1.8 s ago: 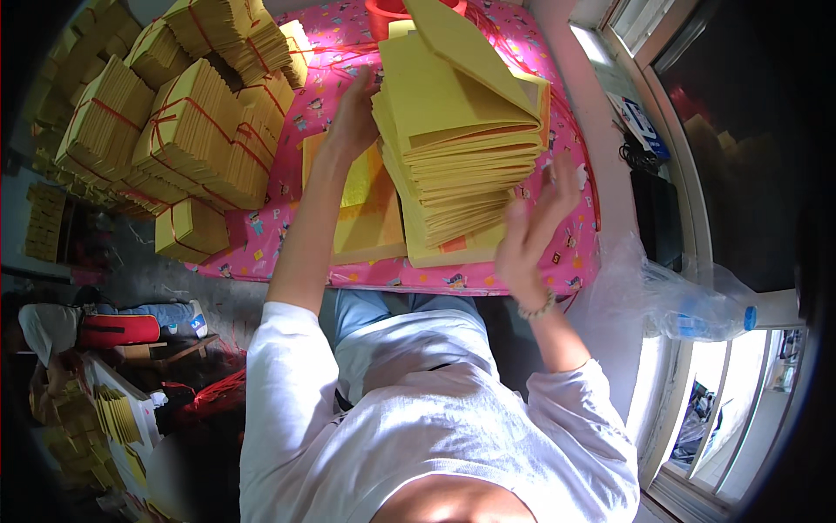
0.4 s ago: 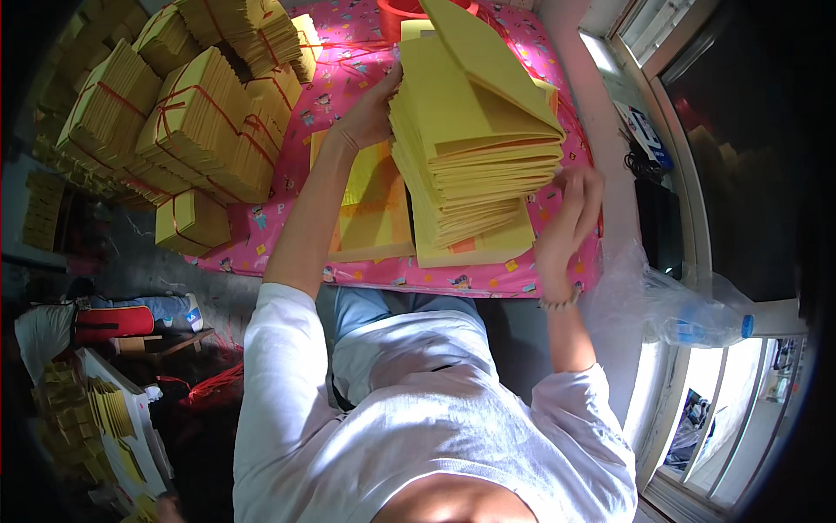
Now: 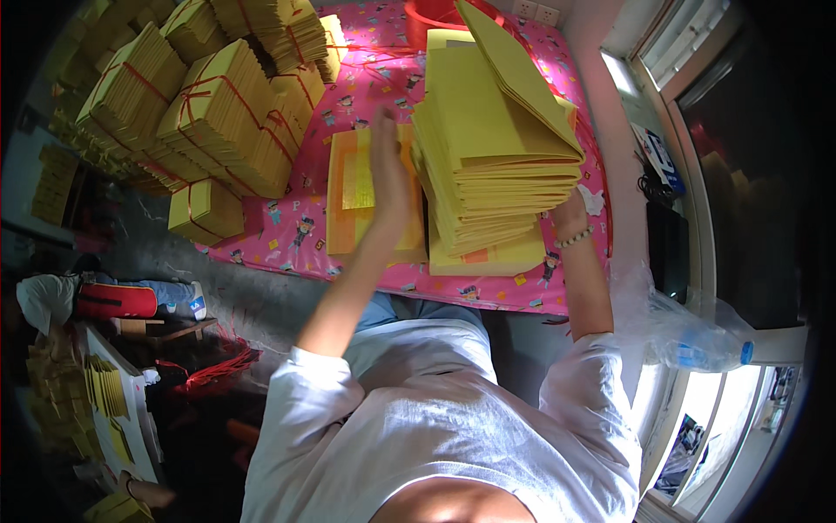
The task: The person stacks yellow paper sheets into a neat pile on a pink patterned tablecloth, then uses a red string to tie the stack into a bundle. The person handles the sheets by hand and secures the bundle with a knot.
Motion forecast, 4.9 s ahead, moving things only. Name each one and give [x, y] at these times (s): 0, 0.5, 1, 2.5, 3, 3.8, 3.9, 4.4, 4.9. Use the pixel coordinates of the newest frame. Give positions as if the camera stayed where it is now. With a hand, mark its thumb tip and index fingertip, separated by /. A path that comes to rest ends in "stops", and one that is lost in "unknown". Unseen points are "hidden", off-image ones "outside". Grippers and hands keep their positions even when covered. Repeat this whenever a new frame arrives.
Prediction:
left hand: [382, 112]/[381, 101] [421, 137]/[405, 108] [383, 150]/[406, 134] [395, 179]/[406, 152] [402, 179]/[412, 157] [414, 179]/[414, 158] [417, 171]/[412, 149] [395, 120]/[400, 110] [390, 112]/[413, 103]
right hand: [563, 131]/[529, 126] [543, 118]/[509, 115] [541, 135]/[508, 133] [545, 155]/[514, 152] [548, 151]/[517, 148] [552, 147]/[521, 145] [557, 133]/[525, 131] [523, 96]/[493, 88] [530, 100]/[502, 90]

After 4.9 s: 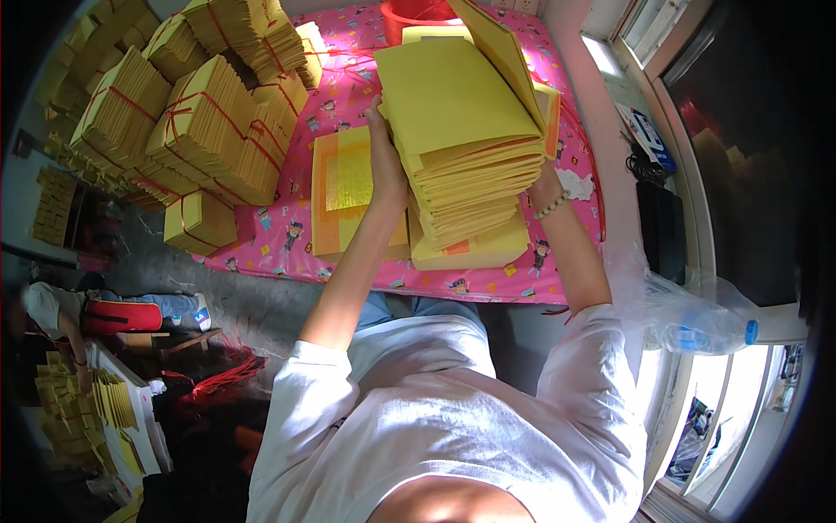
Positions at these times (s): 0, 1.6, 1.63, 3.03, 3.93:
left hand: [364, 113]/[390, 102] [370, 108]/[369, 82] [371, 108]/[367, 81] [355, 129]/[358, 103] unknown
right hand: [505, 87]/[478, 81] [499, 88]/[471, 57] [497, 90]/[471, 58] [506, 100]/[483, 93] [502, 110]/[493, 88]

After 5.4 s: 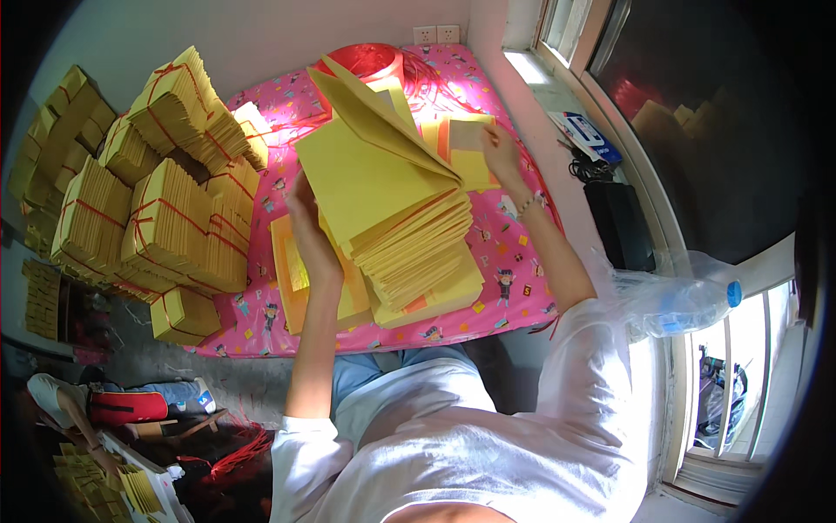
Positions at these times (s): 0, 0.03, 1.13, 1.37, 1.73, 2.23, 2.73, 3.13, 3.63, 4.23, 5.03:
red string: [538, 177] [538, 176] [537, 87] [499, 57] outside [336, 31] [402, 2] [356, 110] [362, 168] [362, 175] [381, 172]
left hand: [288, 197]/[306, 171] [288, 199]/[304, 172] [246, 205]/[242, 184] [201, 151]/[230, 117] [198, 9]/outside [238, 31]/[271, 19] outside [298, 112]/[314, 99] [304, 200]/[317, 187] [296, 247]/[319, 234] [351, 256]/[366, 257]
right hand: [478, 132]/[478, 128] [488, 133]/[491, 130] [524, 46]/[532, 50] outside outside [399, 26]/[401, 23] outside [422, 81]/[422, 96] [428, 125]/[420, 142] [437, 154]/[427, 170] [449, 174]/[443, 178]

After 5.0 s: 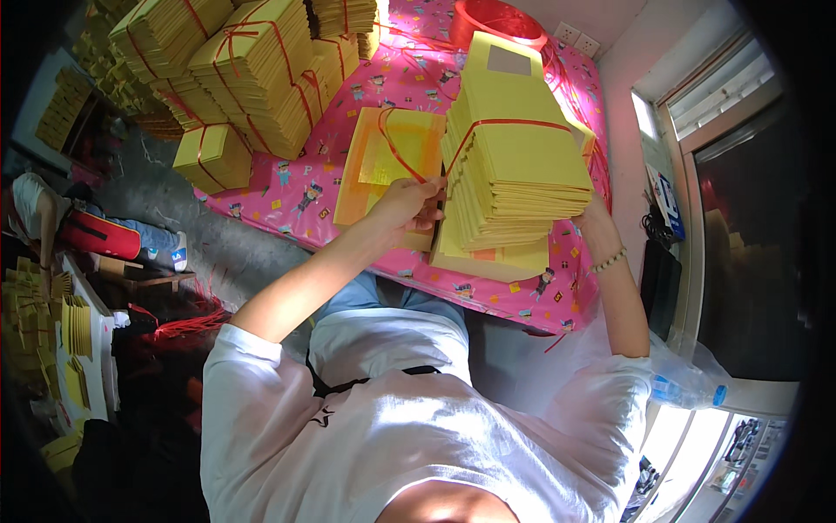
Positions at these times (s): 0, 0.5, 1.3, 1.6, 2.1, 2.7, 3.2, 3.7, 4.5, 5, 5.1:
stack of folded yellow paper: [515, 160] [524, 156] [525, 158] [522, 159] [526, 157] [536, 126] [513, 144] [527, 166] [524, 177] stops
red string: [509, 122] [526, 118] [526, 117] [520, 118] [527, 115] [506, 199] [468, 156] [478, 158] [494, 202] [497, 104] [530, 107]
left hand: [436, 179]/[445, 187] [452, 174]/[459, 180] [451, 175]/[456, 178] [443, 169]/[454, 176] [450, 166]/[465, 166] [446, 66]/[467, 71] [481, 90]/[498, 94] [514, 148]/[531, 143] [539, 111]/[533, 105] [545, 107]/[544, 103] [554, 96]/[551, 106]
right hand: [560, 161]/[548, 160] [564, 158]/[548, 159] [562, 155]/[547, 156] [562, 153]/[546, 154] [560, 155]/[544, 155] [590, 105]/[578, 98] [560, 118]/[552, 107] [573, 97]/[561, 98] [575, 9]/[541, 61] [553, 87]/[523, 78] [580, 75]/[570, 76]

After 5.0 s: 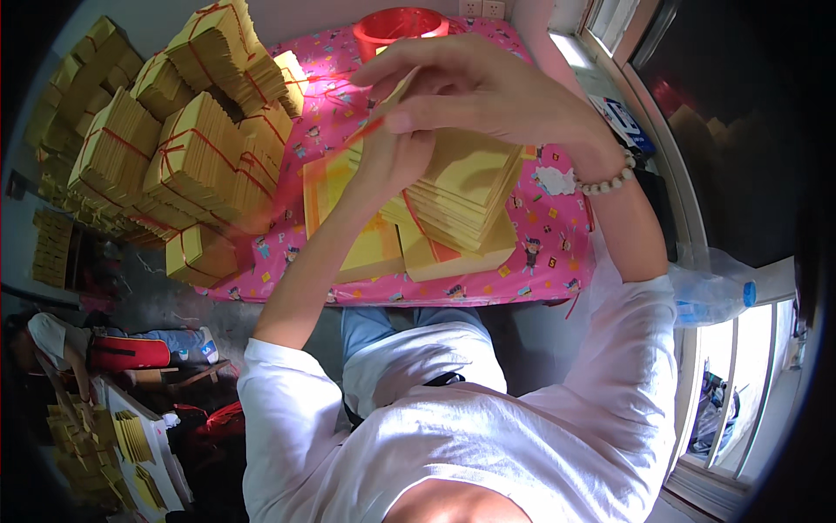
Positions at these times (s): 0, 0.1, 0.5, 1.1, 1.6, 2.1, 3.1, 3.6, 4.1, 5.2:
stack of folded yellow paper: [441, 173] [441, 173] [441, 173] [441, 173] [441, 173] [441, 173] [437, 172] [438, 157] [427, 155] [432, 190]
red string: [379, 124] [418, 107] [421, 110] [435, 135] [440, 137] [436, 139] [436, 139] [427, 148] [427, 151] [428, 165]
left hand: [432, 99]/[437, 95] [437, 85]/[445, 94] [444, 85]/[448, 95] [416, 146]/[428, 131] [409, 149]/[419, 145] [403, 145]/[416, 143] [365, 117]/[375, 126] [359, 119]/[374, 125] [336, 141]/[356, 127] [433, 113]/[446, 116]
right hand: [393, 91]/[381, 93] [439, 55]/[442, 59] [436, 63]/[431, 74] [456, 95]/[462, 97] [462, 98]/[466, 103] [507, 95]/[510, 99] [514, 206]/[509, 208] [524, 182]/[519, 178] [512, 145]/[508, 138] [503, 136]/[500, 122]

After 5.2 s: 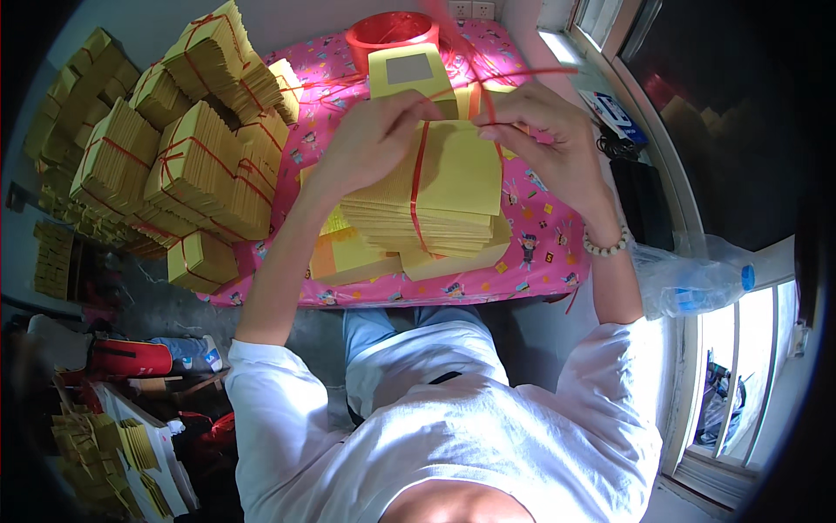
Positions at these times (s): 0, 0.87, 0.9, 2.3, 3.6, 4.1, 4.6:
red string: [419, 163] [419, 180] [419, 178] [432, 166] [474, 165] [478, 148] [424, 175]
left hand: [422, 113]/[435, 116] [485, 124]/[492, 130] [484, 125]/[492, 130] [453, 145]/[458, 148] [478, 155]/[488, 152] [480, 160]/[479, 161] [474, 151]/[480, 150]
right hand: [490, 132]/[486, 118] [502, 159]/[503, 154] [502, 162]/[503, 157] [515, 179]/[540, 188] [501, 155]/[506, 148] [484, 129]/[497, 125] [488, 177]/[498, 172]

